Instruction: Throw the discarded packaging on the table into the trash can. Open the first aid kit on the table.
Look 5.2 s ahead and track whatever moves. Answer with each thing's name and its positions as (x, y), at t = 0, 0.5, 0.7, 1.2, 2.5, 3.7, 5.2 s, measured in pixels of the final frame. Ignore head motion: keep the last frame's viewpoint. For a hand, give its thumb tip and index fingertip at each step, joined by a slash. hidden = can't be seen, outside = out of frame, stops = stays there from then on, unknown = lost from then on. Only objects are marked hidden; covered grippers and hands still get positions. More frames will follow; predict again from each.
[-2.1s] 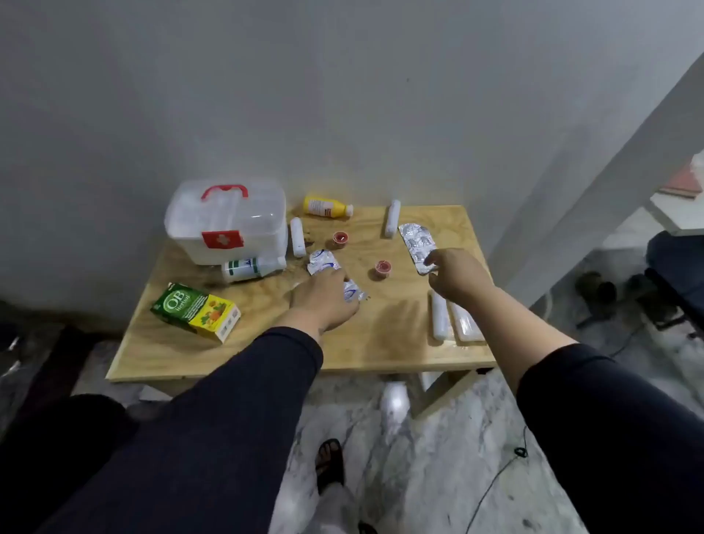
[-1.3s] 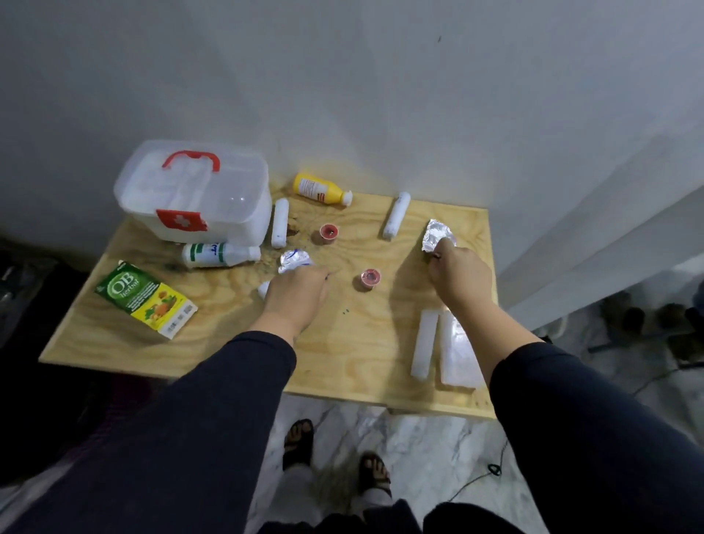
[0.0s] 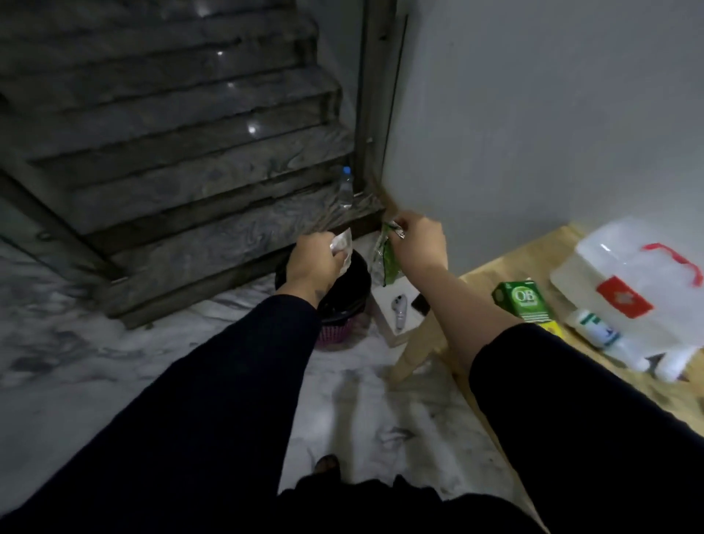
white and blue wrapper: (342, 246) (314, 223) (312, 235) hidden hidden hidden hidden
silver and green foil wrapper: (384, 255) (338, 236) (332, 244) hidden hidden hidden hidden
translucent first aid kit with red handle: (638, 288) (638, 288) (638, 288) (638, 288) (638, 288) (663, 277) (681, 283)
left hand: (341, 251)/(330, 260) (313, 231)/(308, 230) (310, 241)/(306, 243) (320, 238)/(320, 233) (602, 266)/(653, 237) (638, 269)/(682, 250) outside
right hand: (394, 232)/(392, 225) (342, 220)/(342, 219) (337, 234)/(336, 234) (338, 243)/(343, 238) (622, 307)/(662, 275) (641, 300)/(662, 277) (688, 327)/outside

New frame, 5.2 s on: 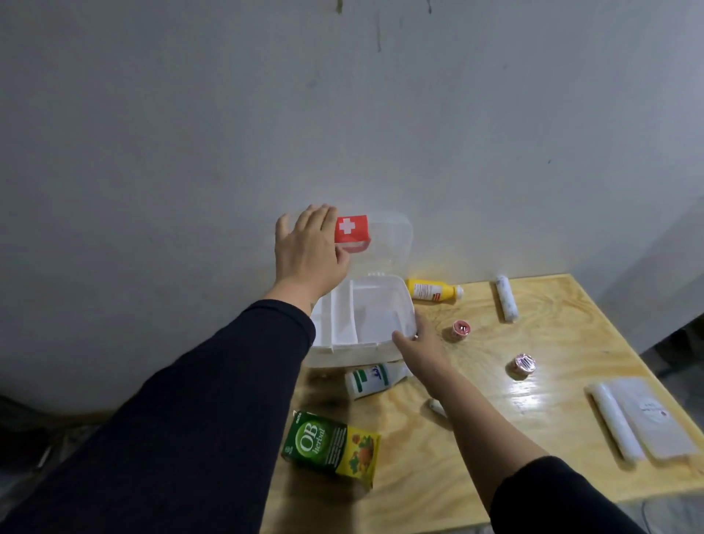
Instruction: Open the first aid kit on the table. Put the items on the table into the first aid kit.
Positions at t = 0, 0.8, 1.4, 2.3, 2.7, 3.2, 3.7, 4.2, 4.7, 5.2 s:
translucent first aid kit with red handle: (361, 303) (347, 307) stops
green and yellow medicine box: (331, 447) (330, 454) (397, 355) (359, 317) (364, 327) stops
flat clear plastic case: (651, 416) (651, 416) (651, 416) (651, 416) (651, 416) (651, 416) (646, 409) (621, 343) (418, 287) (364, 308)
left hand: (336, 243)/(329, 206) (309, 356)/(299, 319) (311, 349)/(298, 323) (336, 335)/(319, 305) (347, 319)/(340, 302) (499, 360)/(499, 348) (586, 384)/(579, 372) (564, 347)/(559, 334) (383, 312)/(371, 286) (350, 339)/(321, 301)
right hand: (397, 331)/(405, 306) (339, 455)/(344, 404) (414, 379)/(413, 322) (364, 325)/(360, 294) (390, 309)/(375, 290) (556, 386)/(552, 367) (659, 437)/(667, 416) (647, 370)/(648, 339) (438, 303)/(435, 265) (381, 312)/(368, 291)

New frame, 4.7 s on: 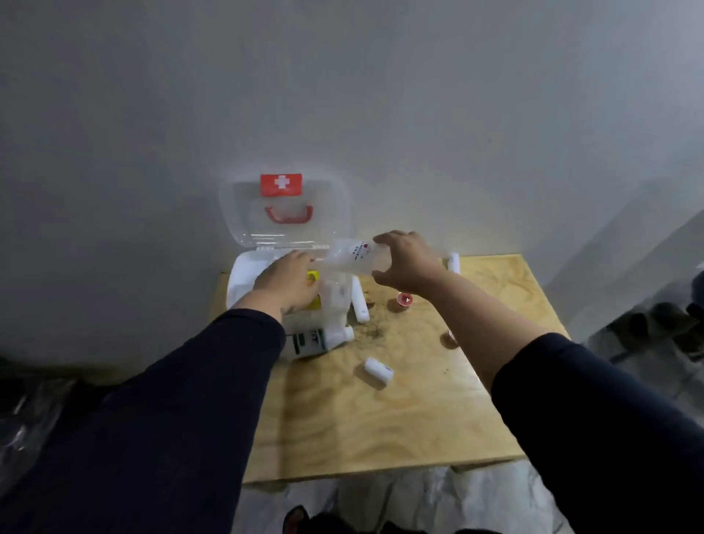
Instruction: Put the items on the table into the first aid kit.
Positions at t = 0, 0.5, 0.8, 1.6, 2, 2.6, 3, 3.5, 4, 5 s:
flat clear plastic case: (357, 257) (311, 275) stops
white bottle with green label: (317, 340) (317, 340) (317, 340) (317, 342) (354, 324) (328, 254) (331, 278) (334, 272) stops
yellow bottle with white cap: (386, 264) (386, 264) (386, 264) (386, 264) (386, 264) (386, 264) (386, 264) (386, 264) (387, 262) (378, 227)
left hand: (322, 278)/(316, 253) (291, 302)/(271, 267) (290, 301)/(273, 270) (289, 303)/(272, 272) (290, 303)/(273, 271) (288, 301)/(271, 273) (292, 300)/(274, 273) (370, 230)/(367, 229) (389, 280)/(382, 283) (344, 250)/(338, 231)
right hand: (373, 272)/(377, 236) (327, 279)/(318, 259) (306, 285)/(306, 264) (352, 349)/(348, 330) (365, 305)/(364, 291) (335, 232)/(335, 222) (329, 261)/(333, 248) (418, 253)/(412, 246) (407, 272)/(400, 259) (382, 200)/(380, 184)

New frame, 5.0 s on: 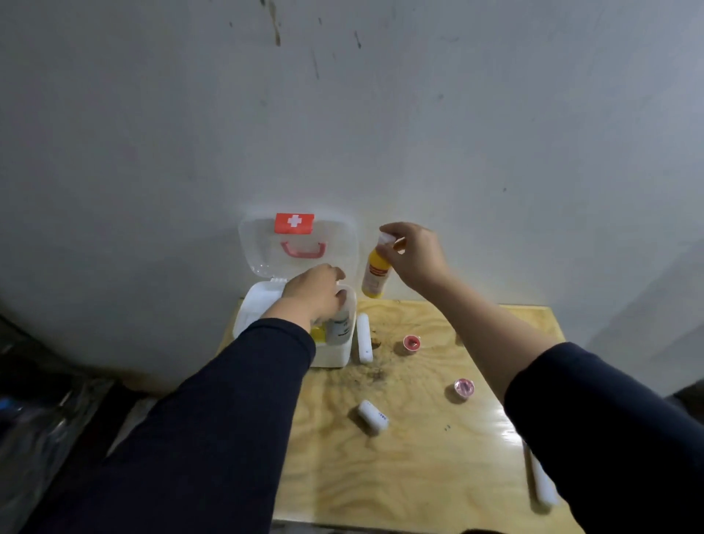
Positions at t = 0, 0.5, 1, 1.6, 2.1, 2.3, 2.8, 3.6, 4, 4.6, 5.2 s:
yellow bottle with white cap: (377, 269) (335, 319) (339, 329) (333, 327) stops
long white gauze roll: (542, 479) (542, 479) (542, 479) (542, 479) (528, 402) (506, 349) (479, 322) (353, 263) hidden hidden hidden
long white gauze roll: (469, 321) (469, 321) (469, 321) (469, 321) (469, 321) (469, 321) (472, 307) (350, 245) (306, 294) (295, 328) (295, 328)
short white gauze roll: (373, 415) (373, 415) (373, 415) (373, 415) (373, 415) (373, 415) (373, 415) (373, 415) (373, 415) (373, 415) (377, 374)
left hand: (344, 288)/(342, 269) (314, 336)/(296, 311) (315, 332)/(298, 305) (432, 343)/(442, 337) (451, 337)/(453, 334) (443, 316)/(445, 315) (436, 316)/(435, 313) (315, 283)/(315, 271) (287, 334)/(277, 315) (288, 334)/(280, 314) (282, 333)/(275, 307)
right hand: (382, 243)/(383, 227) (332, 312)/(333, 294) (338, 314)/(347, 295) (527, 411)/(534, 391) (533, 390)/(520, 374) (506, 341)/(493, 332) (476, 309)/(482, 309) (343, 259)/(360, 235) (299, 309)/(308, 270) (352, 335)/(347, 317) (374, 375)/(372, 367)

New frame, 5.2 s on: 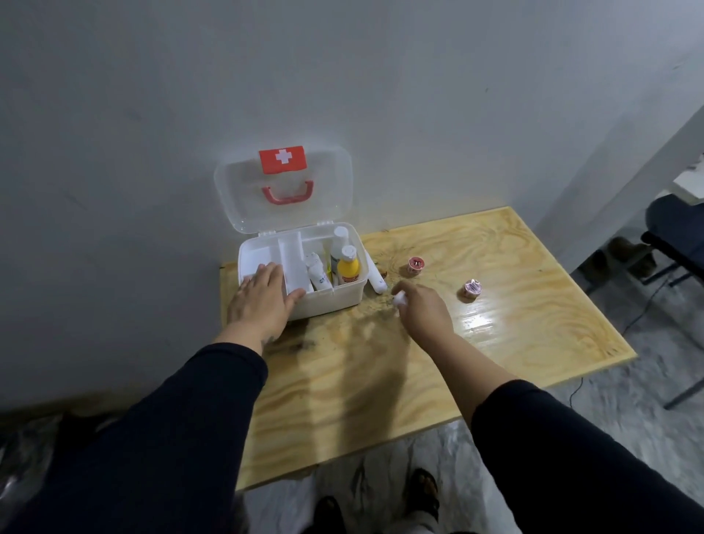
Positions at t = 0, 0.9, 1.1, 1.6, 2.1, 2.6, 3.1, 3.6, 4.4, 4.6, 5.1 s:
long white gauze roll: (375, 275) (368, 240) (342, 215) (277, 246) (279, 254) (282, 263) (285, 272) stops
short white gauze roll: (399, 299) (379, 245) (359, 220) (308, 252) (257, 284) stops
small red tape roll: (416, 264) (416, 264) (416, 264) (416, 264) (416, 264) (416, 264) (416, 264) (392, 246) (341, 209) (284, 230) (243, 261)
small red tape roll: (471, 290) (471, 290) (471, 290) (471, 290) (471, 290) hidden hidden hidden hidden hidden (246, 244)
left hand: (300, 286)/(278, 263) (291, 289)/(268, 262) (292, 282)/(256, 250) (284, 298)/(237, 262) (287, 297)/(237, 265) (345, 229)/(337, 218) (428, 279)/(418, 288) (408, 283)/(398, 287) (328, 234)/(319, 217) (270, 270)/(244, 245) (278, 303)/(248, 261)
right hand: (402, 300)/(394, 294) (373, 252)/(375, 240) (344, 234)/(349, 209) (277, 259)/(287, 237) (272, 280)/(246, 233) (368, 225)/(357, 219) (467, 282)/(458, 273) (415, 259)/(401, 259) (340, 205)/(335, 200) (282, 230)/(278, 226) (242, 257)/(239, 236)

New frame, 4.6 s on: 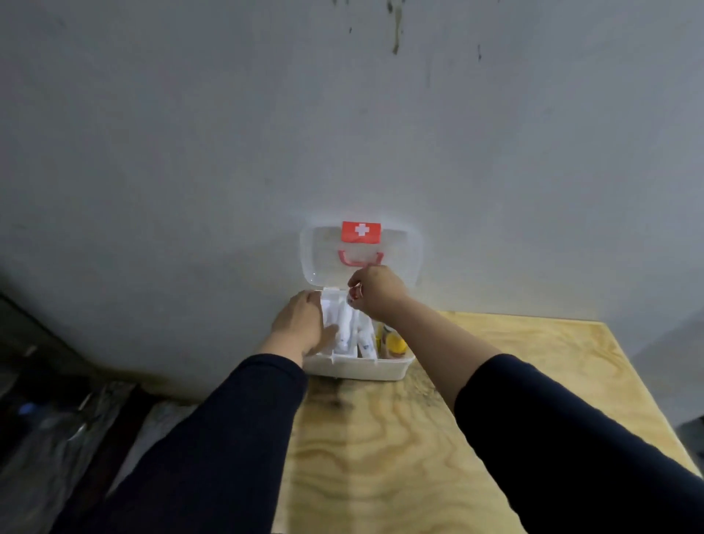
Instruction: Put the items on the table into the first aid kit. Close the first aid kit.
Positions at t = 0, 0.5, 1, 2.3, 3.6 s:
translucent first aid kit with red handle: (359, 317) (359, 317) (359, 317) (354, 313) (354, 337)
small red tape roll: (355, 293) (313, 308) (312, 307) (312, 307) hidden
small red tape roll: hidden (320, 294) (326, 311) (327, 311) hidden
left hand: (333, 324)/(318, 294) (332, 358)/(317, 307) (335, 359)/(324, 309) (307, 239)/(296, 245) (326, 341)/(302, 303)
right hand: (353, 292)/(351, 286) (313, 304)/(316, 284) (330, 318)/(329, 295) (375, 251)/(372, 220) (369, 353)/(375, 331)

